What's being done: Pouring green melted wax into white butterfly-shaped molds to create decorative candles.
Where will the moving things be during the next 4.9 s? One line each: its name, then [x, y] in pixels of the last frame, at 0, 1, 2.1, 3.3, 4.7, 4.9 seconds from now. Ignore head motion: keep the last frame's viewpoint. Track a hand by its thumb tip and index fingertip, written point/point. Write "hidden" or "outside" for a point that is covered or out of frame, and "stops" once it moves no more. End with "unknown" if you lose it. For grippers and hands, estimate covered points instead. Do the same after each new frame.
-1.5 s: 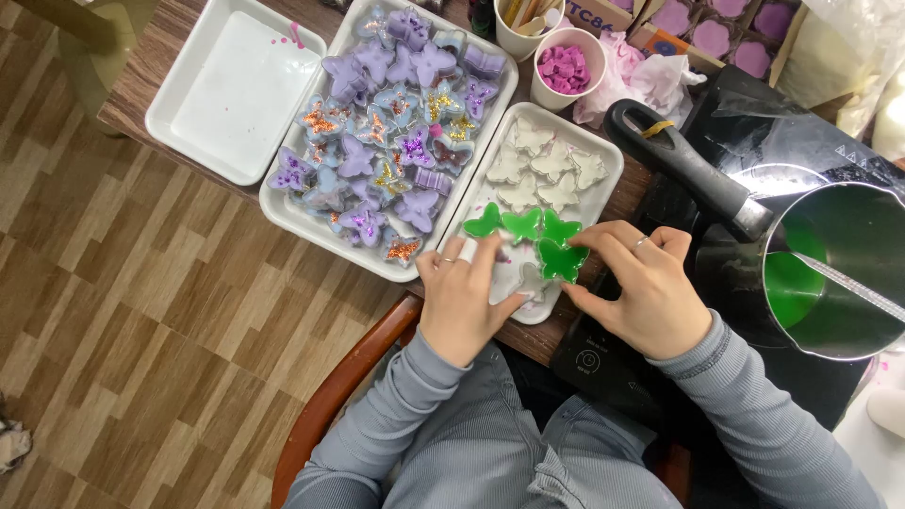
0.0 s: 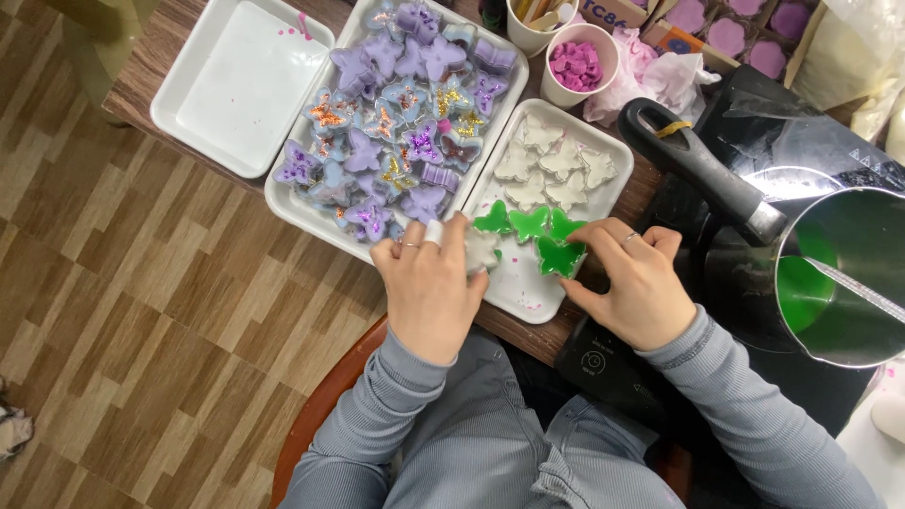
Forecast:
butterfly mold with green wax: [559, 257] [530, 275] [524, 278] hidden hidden hidden
butterfly mold: [479, 250] [469, 244] [494, 249] [653, 295] [729, 332] [729, 332]
left hand: [484, 270]/[463, 217] [479, 265]/[450, 212] [500, 269]/[478, 214] [624, 334]/[650, 265] [733, 261]/[721, 205] [735, 206]/[726, 171]
right hand: [564, 283]/[574, 244] [538, 298]/[540, 259] [532, 302]/[536, 257] [637, 323]/[674, 295] outside outside

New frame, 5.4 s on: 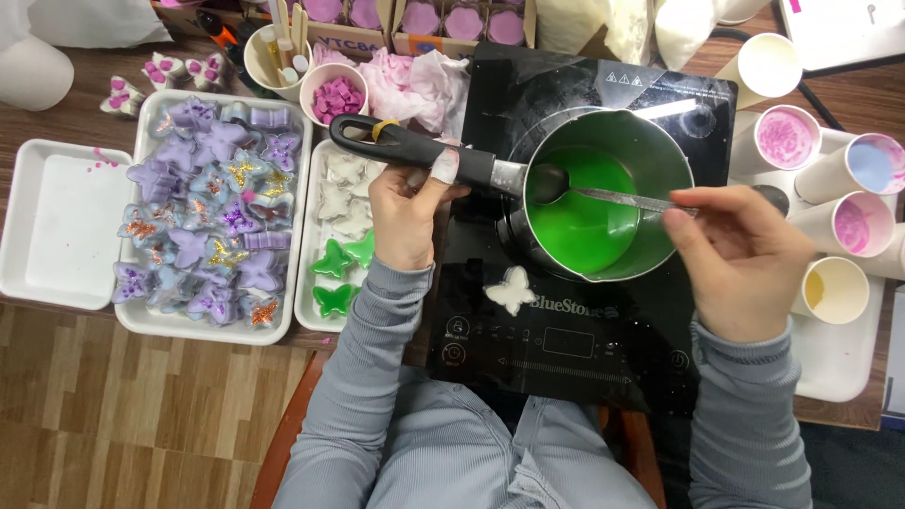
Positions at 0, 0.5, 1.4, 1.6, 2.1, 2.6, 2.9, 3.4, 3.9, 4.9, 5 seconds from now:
butterfly mold: [511, 291] [511, 291] [511, 291] [511, 291] [511, 291] [521, 295] [521, 297] [523, 261] [563, 232] [576, 223] [575, 223]
long metal spoon: [622, 199] [682, 212] [629, 229] [639, 219] [651, 213] [650, 211] [651, 212] [679, 203] [722, 195] [710, 214] [710, 216]
left hand: [449, 160]/[449, 146] [452, 150]/[452, 131] [452, 147]/[453, 129] [454, 149]/[456, 138] [478, 184]/[465, 174] [535, 332]/[505, 265] [524, 322]/[510, 283] [527, 292]/[489, 210] [560, 264]/[517, 169] [583, 247]/[545, 152] [584, 248]/[545, 155]
right hand: [675, 213]/[690, 192] [781, 203]/[764, 206] [733, 232]/[712, 231] [751, 229]/[726, 230] [772, 227]/[747, 228] [771, 226]/[745, 230] [772, 228]/[747, 231] [809, 231]/[782, 232] [874, 229]/[840, 236] [872, 260]/[832, 260] [876, 271]/[836, 268]

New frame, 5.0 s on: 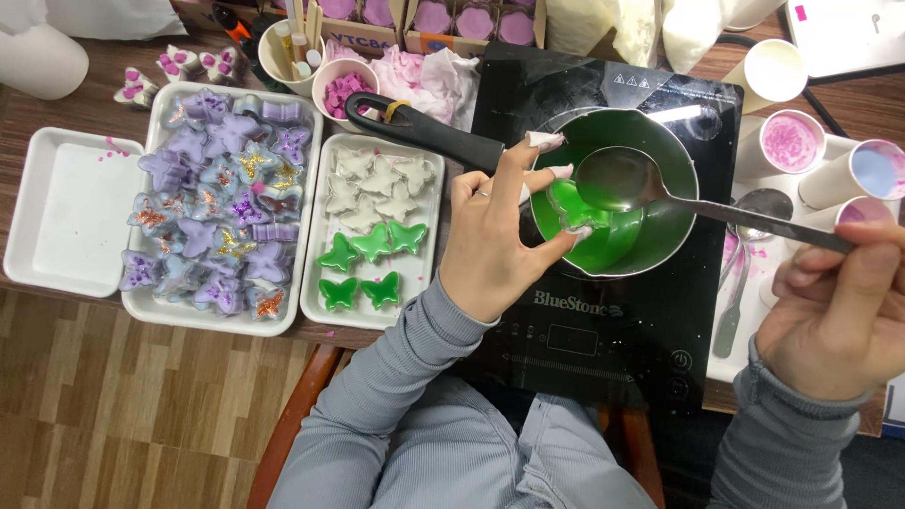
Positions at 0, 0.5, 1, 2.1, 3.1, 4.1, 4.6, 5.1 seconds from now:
butterfly mold: [575, 208] [574, 212] [542, 198] [542, 199] [569, 211] [564, 206] [553, 201] [548, 197]
long metal spoon: [710, 209] [710, 210] [671, 194] [667, 202] [698, 211] [738, 179] [652, 194] [631, 226]
left hand: [584, 233]/[547, 139] [578, 242]/[538, 144] [545, 233]/[491, 143] [543, 235]/[491, 148] [576, 237]/[536, 150] [564, 241]/[523, 155] [554, 239]/[504, 148] [546, 235]/[490, 142]
right hand: [872, 260]/[833, 258] [878, 255]/[838, 255] [771, 208]/[746, 209] [785, 215]/[764, 223] [854, 239]/[819, 253] [881, 232]/[840, 236] [739, 204]/[719, 207] [730, 221]/[714, 220]

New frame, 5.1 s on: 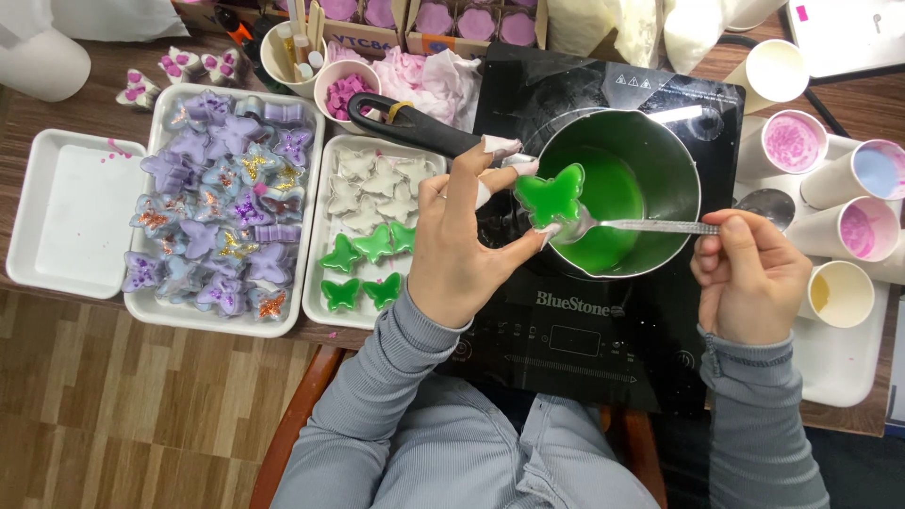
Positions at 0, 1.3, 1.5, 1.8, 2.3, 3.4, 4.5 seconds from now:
butterfly mold: [550, 195] [573, 210] [574, 210] [577, 205] [572, 207] [537, 220] [395, 248]
long metal spoon: [632, 225] [702, 203] [707, 202] [737, 177] [655, 193] [613, 197] [613, 197]
left hand: [548, 233]/[493, 140] [576, 239]/[535, 149] [577, 240]/[538, 153] [574, 241]/[537, 153] [570, 244]/[530, 158] [539, 255]/[488, 172] [404, 280]/[340, 213]
right hand: [732, 220]/[715, 219] [862, 230]/[825, 239] [868, 226]/[833, 239] [883, 220]/[847, 225] [757, 196]/[732, 201] [604, 254]/[621, 197] [427, 279]/[409, 208]

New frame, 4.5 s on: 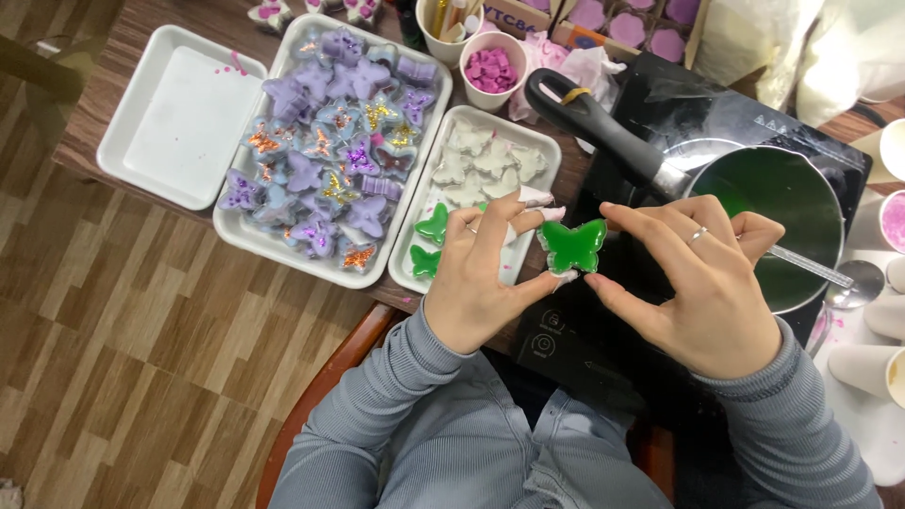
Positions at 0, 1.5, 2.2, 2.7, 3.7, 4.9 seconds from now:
butterfly mold with green wax: [472, 274] [472, 274] [475, 262] [473, 254] stops
butterfly mold: [573, 245] [519, 245] [514, 250] [513, 251] [505, 260] [486, 279]
left hand: [562, 277]/[531, 197] [475, 289]/[451, 204] [462, 276]/[460, 212] [458, 266]/[455, 206] [459, 278]/[446, 216] [462, 302]/[448, 270]
right hand: [595, 281]/[607, 210] [520, 272]/[529, 229] [517, 272]/[524, 233] [517, 273]/[525, 233] [508, 279]/[512, 245] [491, 296]/[491, 257]

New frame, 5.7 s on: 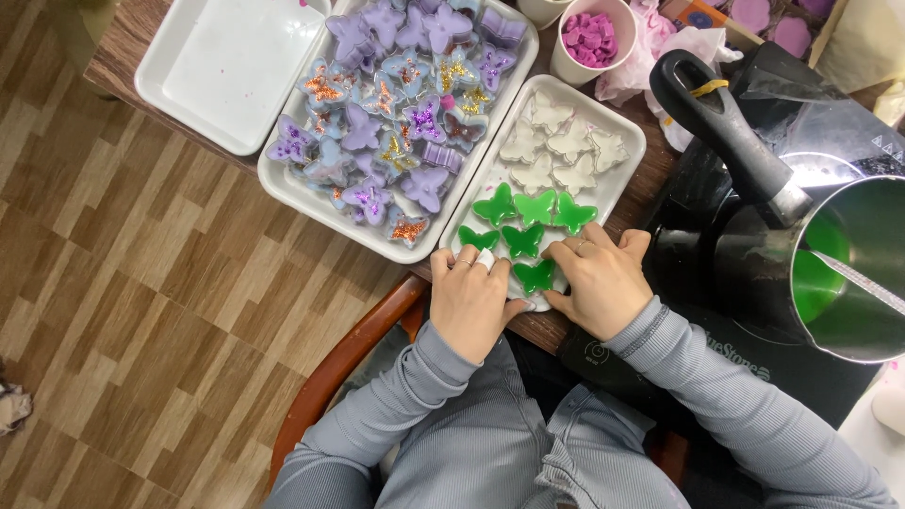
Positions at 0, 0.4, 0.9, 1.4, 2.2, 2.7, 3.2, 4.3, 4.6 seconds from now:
white butterfly mold: [574, 175] [574, 175] [574, 175] hidden hidden hidden hidden [542, 174] [595, 216]
left hand: [526, 305]/[502, 274] [528, 302]/[502, 273] [494, 209]/[491, 184] [490, 167]/[485, 168] [501, 169]/[493, 165] [488, 157]/[483, 143] [473, 155]/[477, 134] [526, 208]/[511, 146] [565, 254]/[562, 179]
right hand: [547, 294]/[558, 262] [544, 295]/[552, 256] [552, 218]/[558, 195] [539, 166]/[548, 148] [537, 158]/[540, 150] [539, 150]/[549, 149] [545, 143]/[560, 148] [578, 156]/[587, 158] [674, 224]/[652, 194]

